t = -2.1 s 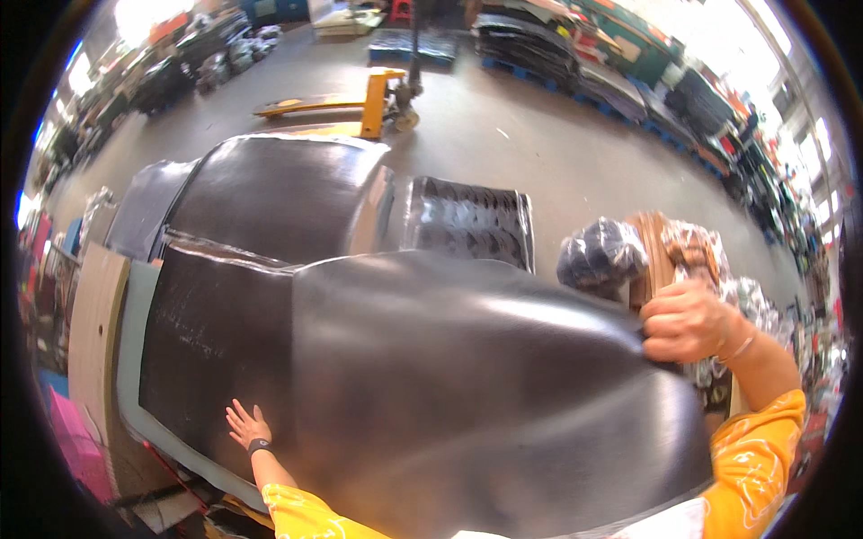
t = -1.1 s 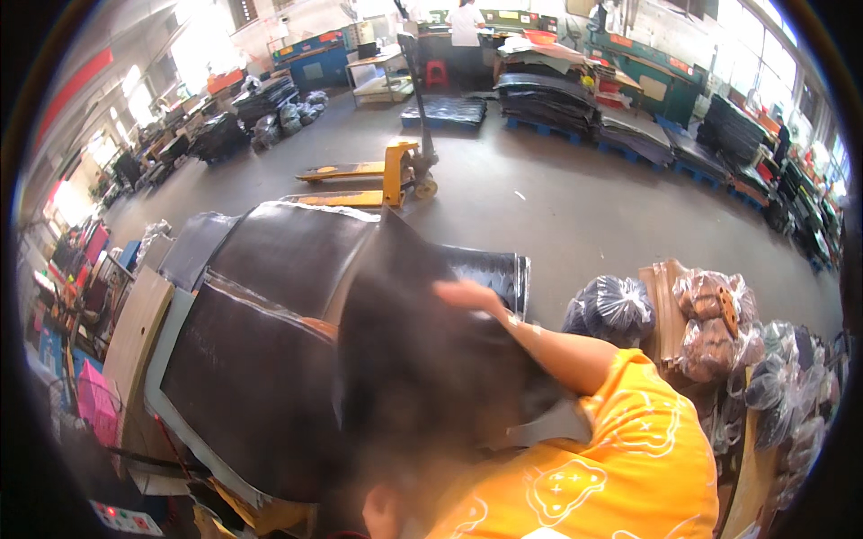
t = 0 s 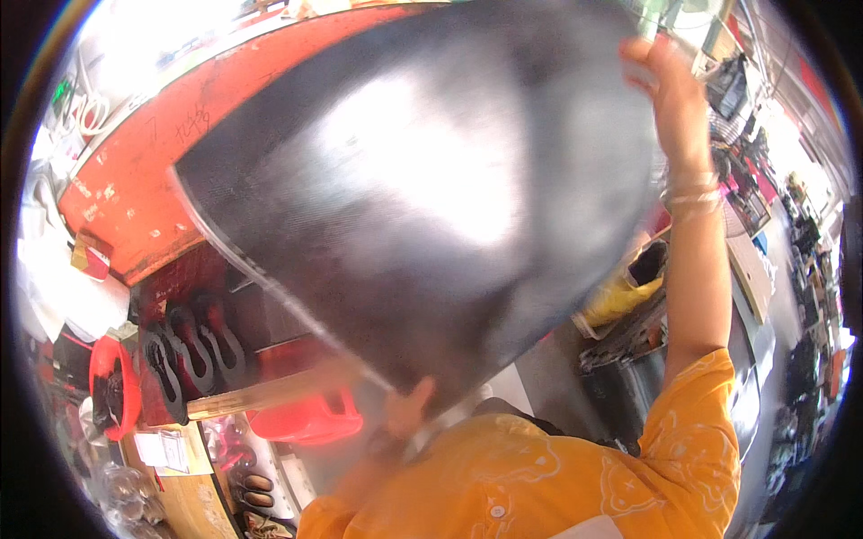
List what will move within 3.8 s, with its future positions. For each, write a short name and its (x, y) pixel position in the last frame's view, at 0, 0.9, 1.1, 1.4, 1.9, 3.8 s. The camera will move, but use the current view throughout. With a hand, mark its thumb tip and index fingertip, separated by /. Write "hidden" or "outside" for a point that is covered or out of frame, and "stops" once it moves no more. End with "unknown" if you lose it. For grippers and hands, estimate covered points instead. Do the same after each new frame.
large black rubber sheet: (431, 202) (449, 250) (446, 250) (451, 256) (452, 253) (416, 215)
sole-shaped metal cutting die: hidden hidden (592, 193) (592, 193) hidden (373, 234)
left hand: (427, 385)/(419, 367) (313, 234)/(281, 214) (310, 336)/(290, 327) (355, 355)/(346, 367) (323, 256)/(309, 257) (350, 328)/(330, 303)
right hand: (672, 73)/(644, 69) (565, 154)/(570, 149) (600, 213)/(603, 215) (593, 245)/(599, 249) (559, 180)/(566, 176) (389, 287)/(367, 249)

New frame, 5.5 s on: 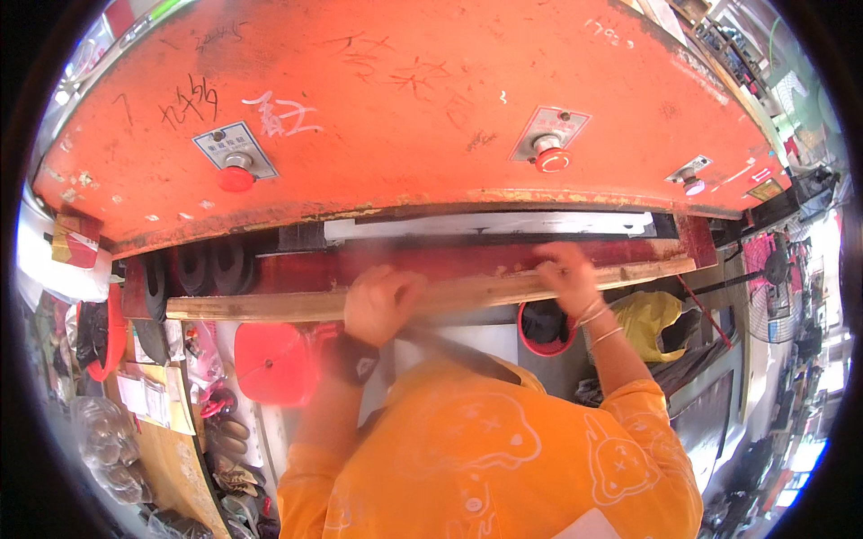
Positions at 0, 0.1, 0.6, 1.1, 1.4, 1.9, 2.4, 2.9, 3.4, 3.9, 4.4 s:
sole-shaped metal cutting die: hidden hidden (398, 216) (395, 254) (467, 270) (463, 238) (463, 238) (463, 238) (463, 238) (503, 267) (513, 247)
red sliding press table with wooden edge: (452, 267) (452, 263) (452, 274) (467, 379) (473, 397) (479, 360) (548, 254) (565, 243) (481, 342) (476, 398) (477, 376)
left hand: (414, 286)/(415, 281) (414, 285)/(415, 282) (416, 306)/(414, 304) (439, 410)/(425, 409) (446, 433)/(434, 431) (437, 394)/(431, 391) (412, 296)/(392, 295) (403, 286)/(379, 281) (417, 362)/(401, 366) (434, 434)/(423, 432) (433, 410)/(426, 407)
right hand: (550, 264)/(548, 249) (518, 293)/(512, 271) (508, 316)/(502, 295) (394, 327)/(383, 270) (463, 332)/(455, 286) (625, 201)/(656, 186) (641, 189)/(662, 193) (460, 286)/(466, 277) (474, 294)/(492, 247) (508, 333)/(508, 283) (557, 270)/(574, 235)

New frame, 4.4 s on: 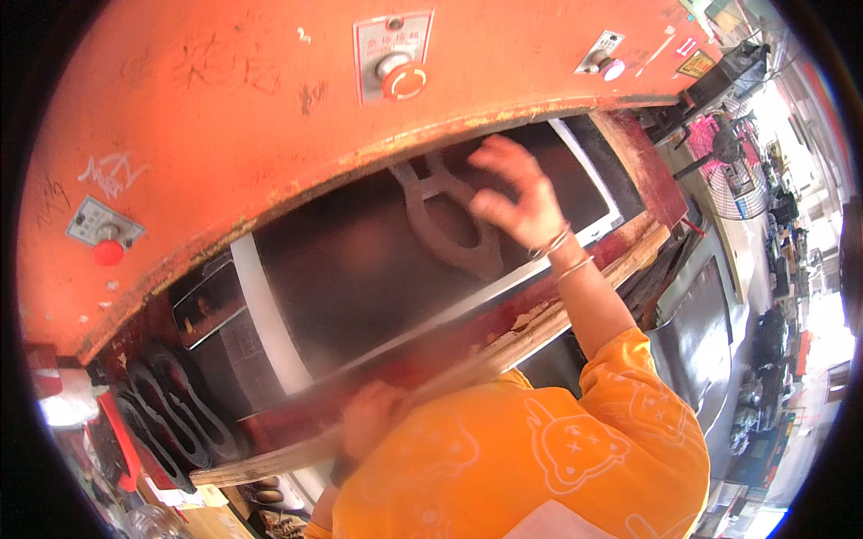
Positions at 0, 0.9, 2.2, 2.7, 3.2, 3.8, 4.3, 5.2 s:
sole-shaped metal cutting die: (437, 195) (437, 195) (437, 195) (437, 195) (450, 209) (479, 203) (507, 191) (521, 142)
red sliding press table with wooden edge: (452, 344) (314, 295) (349, 383) (455, 427) (455, 427) (455, 427) (455, 427) (481, 291)
left hand: (410, 399)/(402, 398) (369, 271)/(359, 283) (479, 507)/(477, 504) (391, 513)/(388, 509) outside/(390, 537) outside outside/(321, 538) (453, 345)/(448, 339)
right hand: (484, 202)/(489, 157) (501, 239)/(493, 226) (440, 343)/(418, 316) (519, 284)/(523, 240) (473, 305)/(464, 247) (511, 276)/(489, 224) (532, 253)/(519, 212) (600, 91)/(631, 76)

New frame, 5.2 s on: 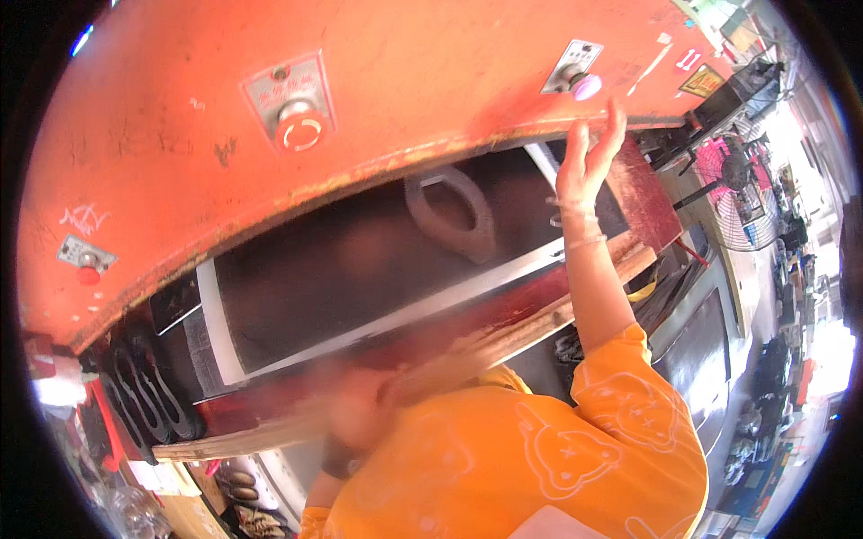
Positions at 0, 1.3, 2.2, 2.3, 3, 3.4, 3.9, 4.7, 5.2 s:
large black rubber sheet: (371, 256) (371, 256) (371, 256) (371, 256) (371, 256) (371, 256) (371, 256) (396, 286) (398, 274)
sole-shaped metal cutting die: (445, 202) (445, 202) (513, 201) (510, 191) hidden hidden (516, 182) (622, 228) (626, 247)
red sliding press table with wooden edge: (418, 340) (416, 298) (445, 389) (441, 371) (398, 268) (404, 256) (417, 324) (441, 419) (441, 419)
left hand: (394, 386)/(390, 379) (363, 347)/(357, 344) (413, 429)/(402, 430) (405, 416)/(397, 417) (333, 307)/(328, 308) (331, 304)/(327, 301) (372, 378)/(363, 385) (281, 404)/(257, 392) (258, 385)/(249, 387)
right hand: (570, 120)/(612, 100) (494, 290)/(482, 272) (520, 252)/(519, 200) (530, 208)/(549, 161) (527, 176)/(542, 153) (474, 271)/(469, 248) (512, 233)/(522, 189) (617, 246)/(618, 223) (576, 237)/(589, 227)

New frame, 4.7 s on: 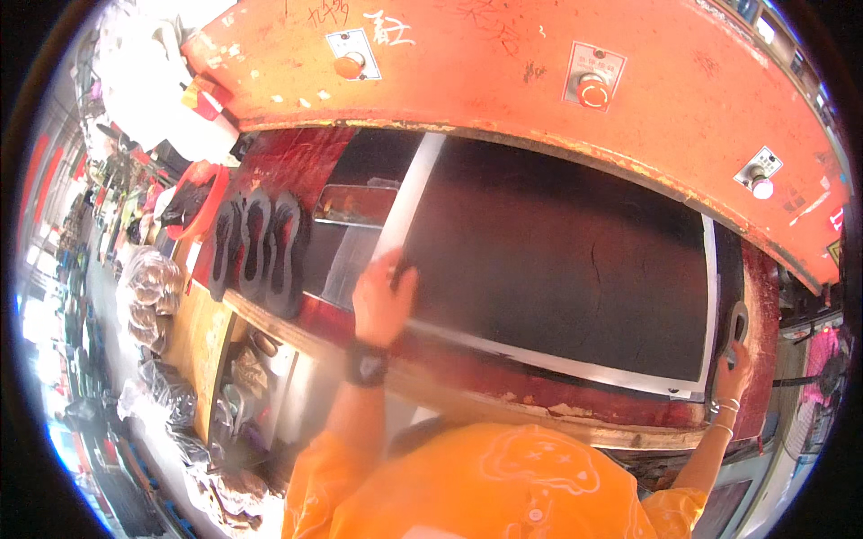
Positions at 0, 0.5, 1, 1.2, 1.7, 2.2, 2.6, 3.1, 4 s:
large black rubber sheet: (566, 256) (564, 257) (555, 283) (552, 291) (597, 291) (578, 280) (551, 298) (545, 298) (556, 299)
bunch of black rubber sole outlines: hidden hidden hidden hidden hidden hidden (628, 155) (587, 271) (454, 129)
left hand: (413, 275)/(401, 252) (402, 251)/(389, 250) (377, 307)/(370, 294) (411, 308)/(406, 276) (669, 363)/(701, 351) (595, 382)/(638, 360) (620, 177)/(630, 144) (559, 321)/(592, 308) (437, 135)/(435, 99)
right hand: (722, 358)/(734, 339) (701, 323)/(714, 323) (706, 389)/(706, 395) (686, 430)/(683, 415) (668, 408)/(661, 386) (618, 398)/(592, 383) (625, 402)/(606, 379) (579, 394)/(557, 375) (507, 391)/(507, 361)

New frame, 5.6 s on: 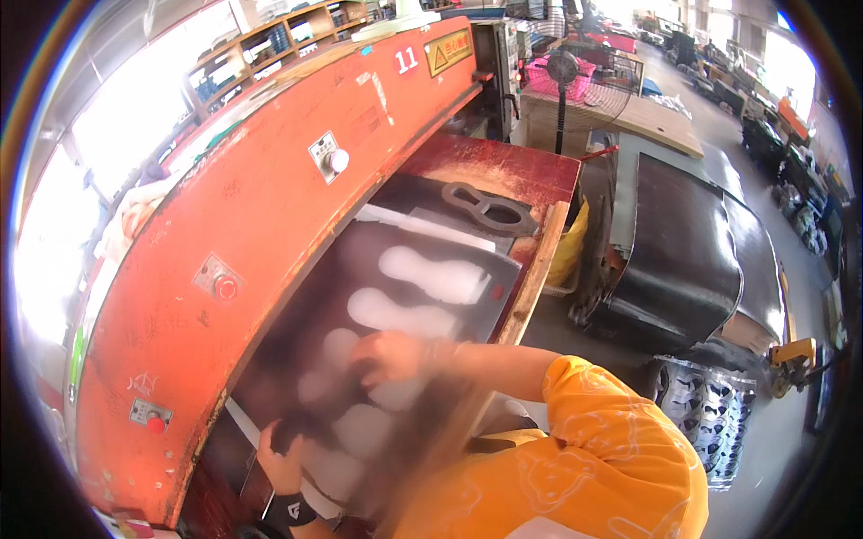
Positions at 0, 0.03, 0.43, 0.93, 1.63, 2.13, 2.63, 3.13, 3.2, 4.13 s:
bunch of black rubber sole outlines: (317, 404) (318, 402) (329, 402) (400, 426) (369, 399) (276, 471) outside outside outside outside
bunch of black rubber sole centre cutouts: hidden hidden hidden hidden (444, 425) (357, 421) (408, 349) (429, 325) (433, 321) (580, 359)
left hand: (297, 437)/(270, 414) (303, 440)/(282, 417) (314, 431)/(303, 415) (357, 431)/(357, 397) (389, 441)/(415, 435) (302, 482)/(315, 474) outside outside outside (313, 526)/(294, 524)
right hand: (365, 384)/(355, 367) (364, 385)/(355, 367) (362, 397)/(351, 382) (388, 388)/(378, 382) (372, 370)/(372, 364) (366, 428)/(350, 418) (404, 320)/(410, 326) (432, 304)/(431, 307) (437, 301)/(433, 305) (581, 347)/(583, 351)

